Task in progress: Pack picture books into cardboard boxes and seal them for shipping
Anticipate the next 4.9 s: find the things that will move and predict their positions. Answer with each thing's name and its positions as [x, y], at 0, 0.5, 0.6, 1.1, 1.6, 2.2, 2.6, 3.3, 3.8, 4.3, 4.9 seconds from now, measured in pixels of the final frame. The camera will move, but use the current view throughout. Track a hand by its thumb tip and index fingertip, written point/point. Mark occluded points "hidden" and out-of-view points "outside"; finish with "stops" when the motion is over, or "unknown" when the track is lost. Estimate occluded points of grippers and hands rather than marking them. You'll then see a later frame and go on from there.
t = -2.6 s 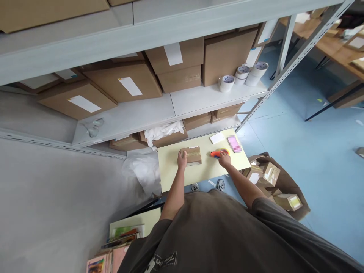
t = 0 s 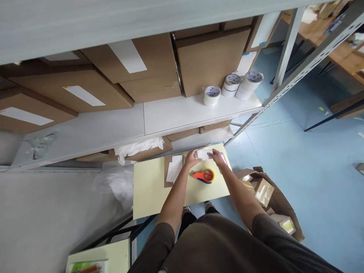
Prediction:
strip of white labels: [204, 154] [209, 154] [207, 153] [205, 156] [209, 156] [202, 156] [190, 158] [202, 156] stops
white shipping label: hidden hidden hidden hidden hidden [193, 160] [176, 168] [180, 173] [189, 185] stops
left hand: [201, 159]/[198, 151] [205, 159]/[205, 158] [205, 160]/[205, 158] [206, 159]/[205, 158] [200, 163]/[200, 159] [201, 161]/[199, 164] [182, 175]/[180, 172] [189, 184]/[186, 177] [192, 191]/[192, 187] stops
right hand: [207, 153]/[209, 154] [216, 153]/[216, 148] [211, 155]/[210, 147] [208, 160]/[212, 158] [219, 160]/[219, 157] [206, 160]/[199, 153] [188, 168]/[185, 162] [194, 184]/[195, 184] [194, 191]/[194, 189] [192, 193]/[192, 192] [191, 192]/[191, 192]

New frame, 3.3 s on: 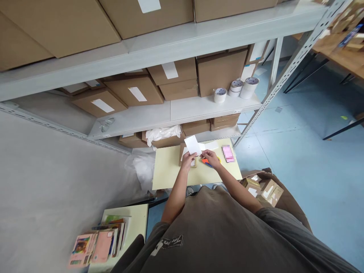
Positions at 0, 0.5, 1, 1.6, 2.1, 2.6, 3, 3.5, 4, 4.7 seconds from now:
white shipping label: [192, 145] [198, 152] [198, 151] [197, 151] [198, 148] [191, 147] [158, 149] [139, 160] [157, 150] [182, 155]
white label backing paper: hidden hidden hidden hidden hidden [198, 147] [186, 148] [157, 134] hidden hidden
left hand: [198, 153]/[196, 151] [199, 155]/[199, 154] [199, 155]/[200, 154] [199, 155]/[199, 153] [197, 153]/[199, 154] [194, 152]/[196, 157] [150, 151]/[155, 154] [136, 158]/[141, 162] [156, 154]/[160, 156] [179, 160]/[179, 163]
right hand: [202, 153]/[202, 155] [201, 154]/[201, 156] [199, 155]/[199, 157] [199, 153]/[199, 156] [199, 155]/[200, 156] [198, 152]/[200, 153] [188, 147]/[192, 148] [157, 130]/[161, 131] [163, 149]/[165, 155] [183, 159]/[185, 158]

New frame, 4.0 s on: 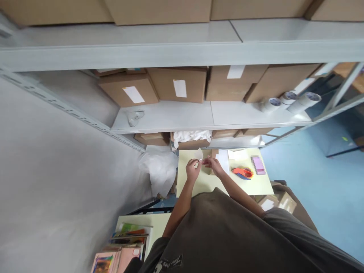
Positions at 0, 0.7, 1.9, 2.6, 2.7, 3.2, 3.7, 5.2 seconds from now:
small cardboard box: [218, 161] [218, 161] [218, 161] [219, 162] [218, 163] [210, 162] [207, 164] outside
white shipping label: [198, 155] [217, 162] [219, 165] [221, 165] [219, 165] [208, 161] hidden outside
left hand: [201, 161]/[201, 163] [215, 168]/[214, 171] [213, 170]/[213, 172] [218, 169]/[216, 159] [216, 169]/[214, 159] [210, 167]/[205, 159] [209, 171]/[202, 162] outside
right hand: [208, 156]/[206, 162] [221, 168]/[221, 167] [219, 171]/[221, 168] [222, 179]/[221, 173] [226, 172]/[228, 167] [214, 170]/[215, 166] [212, 171]/[212, 166] outside

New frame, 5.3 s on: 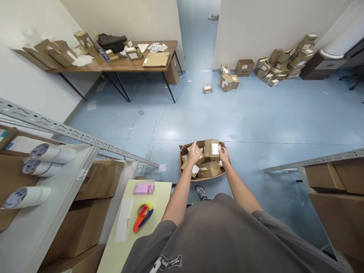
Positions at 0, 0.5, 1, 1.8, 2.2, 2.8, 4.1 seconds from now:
small cardboard box: [212, 149] [188, 165] hidden hidden hidden hidden hidden
orange and blue tape dispenser: [143, 216] [143, 216] [143, 216] [150, 212] [148, 216] [107, 263] [44, 267]
left hand: [202, 148]/[195, 141] [172, 169]/[166, 163] [115, 246]/[106, 243] [144, 234]/[140, 233] [141, 242]/[138, 240] outside outside
right hand: [218, 148]/[219, 145] [178, 158]/[178, 153] [117, 234]/[112, 226] [155, 219]/[151, 215] [147, 223]/[146, 219] outside/[105, 262] [55, 272]/[43, 269]

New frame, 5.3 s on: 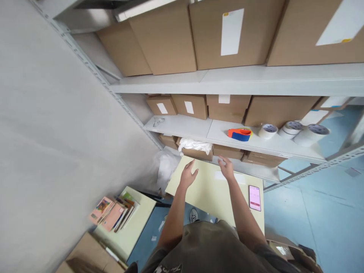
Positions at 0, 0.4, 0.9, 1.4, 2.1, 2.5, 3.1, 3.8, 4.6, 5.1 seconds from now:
small pink picture book: [101, 209] [101, 209] [101, 209] [101, 209] [96, 223] [99, 213] [142, 186] [201, 172] [199, 163] [205, 160]
left hand: [196, 170]/[196, 160] [178, 186]/[178, 177] [136, 204]/[135, 196] [103, 227]/[100, 224] [92, 231]/[93, 233] [91, 226]/[97, 221] [135, 193]/[136, 189] [196, 173]/[198, 169] [192, 165]/[196, 159] [200, 166]/[204, 159]
right hand: [219, 160]/[217, 156] [197, 177]/[195, 172] [153, 193]/[151, 185] [119, 211]/[115, 204] [113, 221]/[108, 214] [105, 209]/[109, 205] [147, 188]/[151, 183] [204, 179]/[205, 176] [197, 169]/[202, 164] [204, 169]/[208, 162]

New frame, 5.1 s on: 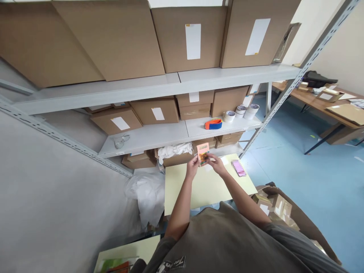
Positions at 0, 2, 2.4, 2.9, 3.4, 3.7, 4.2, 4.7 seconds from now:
orange and blue tape dispenser: [213, 124] [213, 124] [213, 124] [213, 124] [212, 124] [215, 122] [223, 159] [230, 179]
small pink picture book: [203, 154] [170, 173] stops
left hand: [203, 160]/[200, 153] [170, 179]/[168, 174] [184, 169]/[185, 163] [206, 150]/[205, 143] [204, 150]/[201, 145] [199, 154]/[197, 149] [195, 167]/[196, 163] [197, 183]/[198, 178]
right hand: [207, 161]/[206, 154] [176, 177]/[176, 174] [198, 167]/[196, 163] [219, 143]/[217, 137] [214, 128]/[211, 124] [218, 127]/[214, 124] [225, 166]/[224, 164] [233, 185]/[231, 181]

